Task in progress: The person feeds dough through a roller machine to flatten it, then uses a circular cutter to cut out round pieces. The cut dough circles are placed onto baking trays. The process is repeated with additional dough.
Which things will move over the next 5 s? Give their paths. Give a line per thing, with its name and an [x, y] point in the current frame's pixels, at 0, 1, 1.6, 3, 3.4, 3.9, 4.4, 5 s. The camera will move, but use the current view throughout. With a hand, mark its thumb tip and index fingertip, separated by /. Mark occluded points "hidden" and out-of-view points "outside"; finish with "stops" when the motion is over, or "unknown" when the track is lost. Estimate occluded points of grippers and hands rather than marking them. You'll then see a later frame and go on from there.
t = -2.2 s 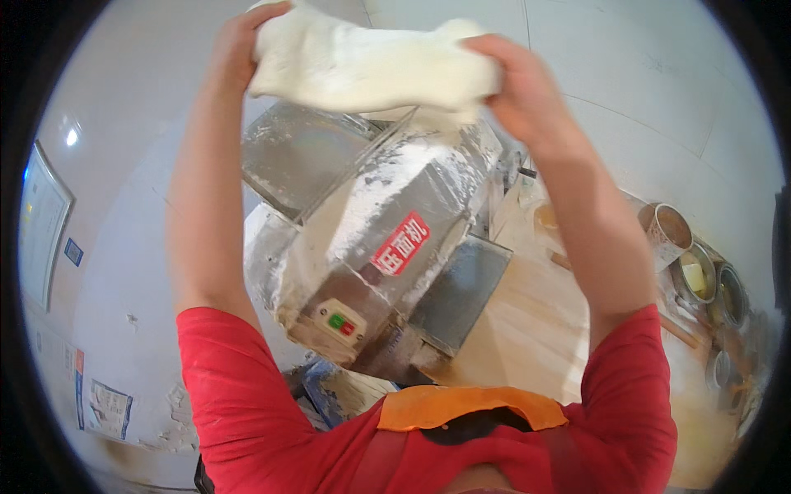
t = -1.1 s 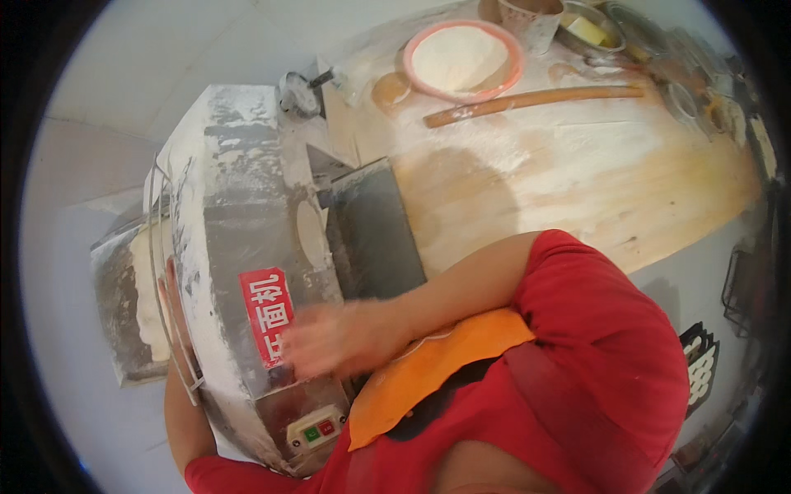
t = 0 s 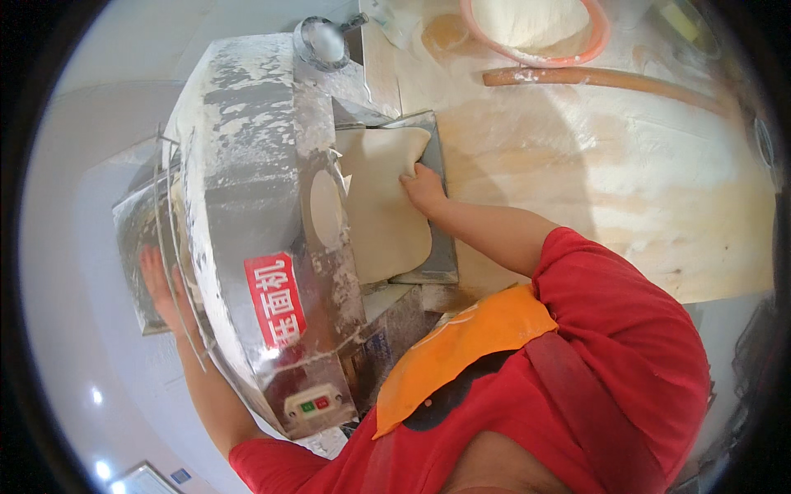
large dough sheet: [381, 204] [487, 204] [445, 203] [485, 209] [577, 212] [583, 193] [573, 197] [583, 185]
left hand: [171, 267]/[155, 249] [591, 252]/[580, 249] [460, 250]/[426, 242] [522, 274]/[517, 259] [529, 242]/[528, 236] [526, 202]/[487, 184] [571, 228]/[546, 193] [524, 225]/[491, 217]
right hand: [401, 177]/[406, 173] [637, 174]/[632, 165] [486, 138]/[493, 106] [572, 165]/[562, 130] [625, 116]/[618, 89] [643, 195]/[656, 197] [518, 60]/[519, 57] [554, 237]/[542, 226]

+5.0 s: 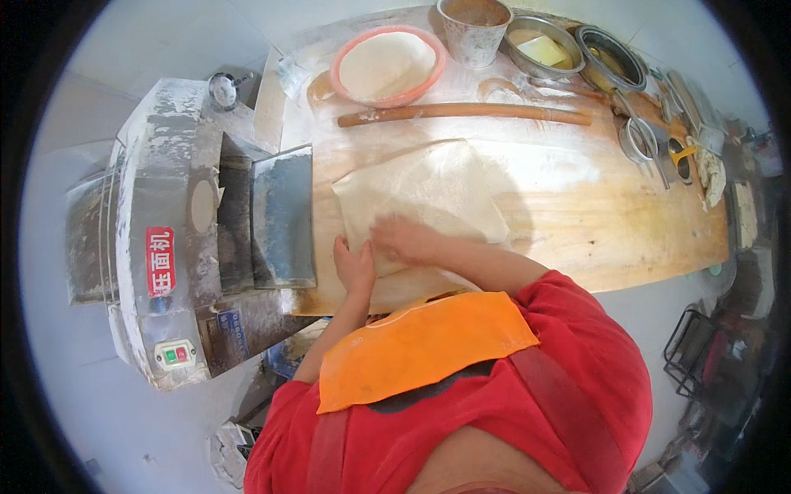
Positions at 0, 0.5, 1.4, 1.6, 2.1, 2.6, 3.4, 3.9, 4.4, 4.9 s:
large dough sheet: [420, 204] [420, 183] [133, 207] [141, 193] [141, 203] [140, 207] [298, 224] [291, 225] [314, 209] [382, 205]
left hand: [366, 240]/[340, 235] [349, 210]/[344, 209] [124, 258]/[102, 238] [140, 255]/[123, 225] [144, 260]/[138, 232] [126, 260]/[119, 229] [100, 267]/[87, 252] [327, 256]/[295, 223] [387, 190]/[392, 173] [282, 244]/[291, 228]
right hand: [391, 249]/[378, 239] [474, 172]/[467, 169] [153, 259]/[153, 250] [291, 198]/[291, 195] [300, 216]/[302, 218] [262, 198]/[262, 197] [291, 202]/[301, 187] [337, 206]/[338, 196] [365, 177]/[361, 176] [412, 156]/[409, 151]

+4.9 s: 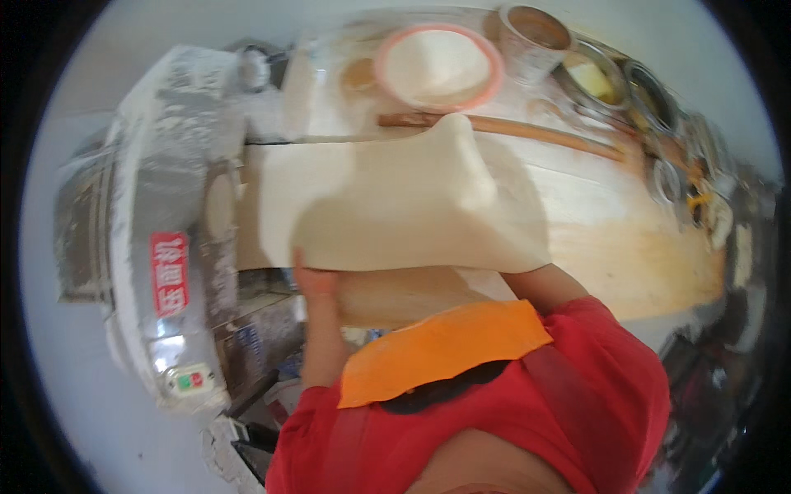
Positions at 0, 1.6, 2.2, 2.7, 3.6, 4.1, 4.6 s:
large dough sheet: [389, 204] [482, 235] stops
long wooden rolling pin: [507, 127] [507, 127] [501, 126] [482, 261] [496, 119] stops
metal ring cutter with bar handle: [665, 180] [665, 180] [665, 180] [665, 180] [659, 174] [692, 181] [637, 260]
left hand: [297, 249]/[307, 232] [374, 326]/[380, 324] [183, 371]/[175, 377] [429, 282]/[395, 257] [549, 251]/[551, 218] [666, 183]/[660, 171] [619, 259]/[612, 255]
right hand: [448, 169]/[443, 163] [666, 233]/[665, 225] [508, 157]/[510, 129] [516, 261]/[511, 241] [662, 188]/[669, 186] [691, 197]/[693, 172] [647, 254]/[639, 235]

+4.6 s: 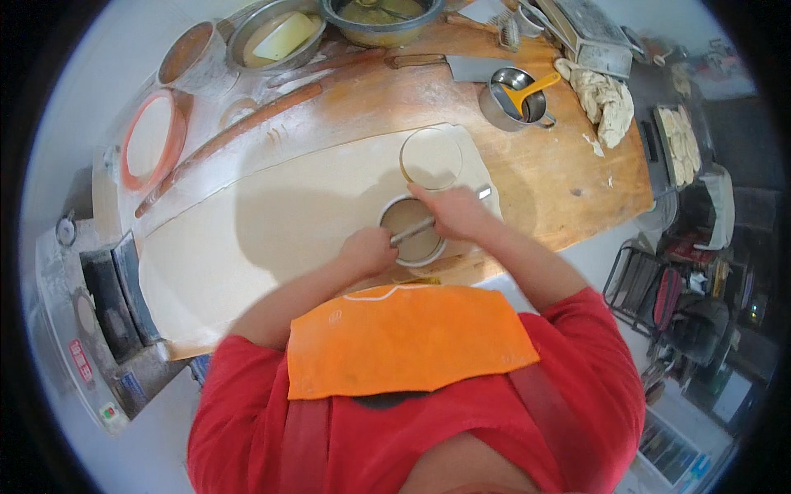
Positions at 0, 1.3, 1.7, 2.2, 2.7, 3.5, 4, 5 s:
large dough sheet: [315, 228] [315, 228] [315, 228] [315, 228] [315, 228] [315, 228] [300, 218] [506, 168]
metal ring cutter with bar handle: [413, 230] [283, 266] [239, 218] [184, 211] [197, 291] [155, 279] [214, 120] [223, 123]
round dough piece: hidden hidden hidden hidden hidden [195, 294] [195, 294] [229, 276]
left hand: [389, 234]/[384, 230] [265, 268]/[266, 261] [229, 237]/[228, 236] [187, 252]/[190, 250] [188, 304]/[191, 300] [151, 313]/[144, 302] [145, 297]/[142, 295] [229, 276]/[209, 269]
right hand: [444, 212]/[421, 190] [298, 236]/[273, 215] [246, 194]/[222, 187] [201, 214]/[186, 200] [192, 265]/[180, 257] [166, 261]/[149, 249] [217, 148]/[227, 112] [400, 215]/[406, 187]

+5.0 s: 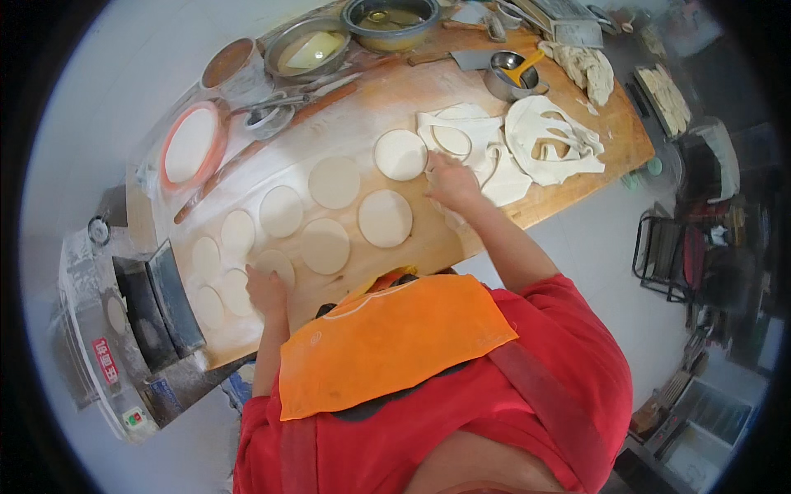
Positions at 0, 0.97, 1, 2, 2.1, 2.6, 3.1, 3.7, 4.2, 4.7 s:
large dough sheet: [519, 146] [553, 147] stops
round dough piece: [274, 269] [492, 394] [498, 411] outside stops
round dough piece: [325, 245] [370, 186] [366, 180] [468, 490] outside outside stops
round dough piece: [386, 217] [386, 217] [386, 217] hidden hidden hidden [444, 178] [473, 335] outside outside
round dough piece: [400, 154] [400, 154] [400, 154] [400, 154] [400, 154] [400, 154] [400, 154] [447, 116] [507, 165] outside
left hand: [274, 271]/[253, 266] [373, 194]/[369, 168] [366, 189]/[361, 166] outside [494, 492]/[499, 484] [485, 362]/[488, 350] [440, 170]/[435, 160] [443, 123]/[430, 104] [509, 161]/[508, 155] [490, 484]/[499, 480]
right hand: [438, 185]/[439, 161] [492, 387]/[499, 379] [498, 406]/[505, 398] outside outside outside [508, 394]/[513, 390] [478, 343]/[480, 338] outside outside

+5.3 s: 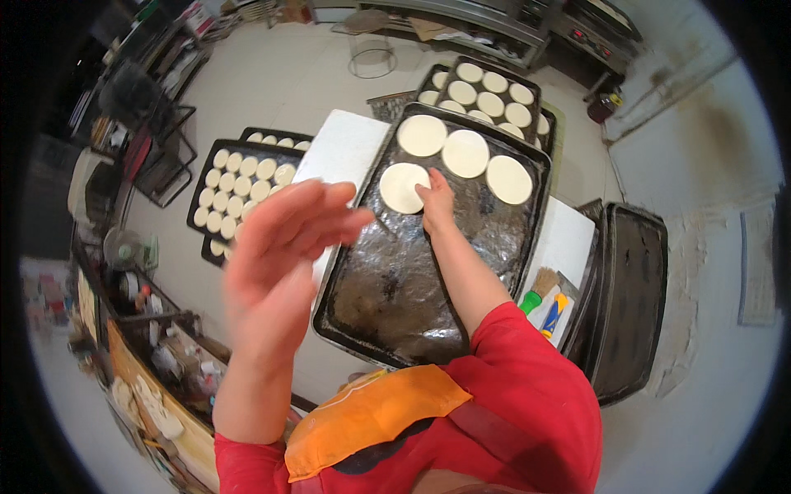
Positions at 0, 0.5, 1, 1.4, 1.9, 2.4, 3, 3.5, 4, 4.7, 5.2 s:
round dough piece: outside outside outside outside [276, 439] [421, 241] [443, 204] stops
round dough piece: [229, 490] [229, 490] [229, 490] [229, 490] [241, 471] [216, 443] [455, 250] [491, 225] stops
round dough piece: hidden hidden outside outside outside hidden hidden hidden outside [301, 355] [364, 250]
round dough piece: hidden hidden outside outside outside outside outside outside outside [296, 477] [294, 384]
right hand: [417, 185]/[428, 169] [336, 265]/[333, 251] [266, 418]/[257, 414] [270, 454]/[267, 450] [279, 446]/[276, 440] [429, 251]/[442, 231] [462, 240]/[468, 218] [450, 230]/[472, 210] [277, 452]/[270, 443] [311, 341]/[308, 323] [347, 303]/[339, 257]

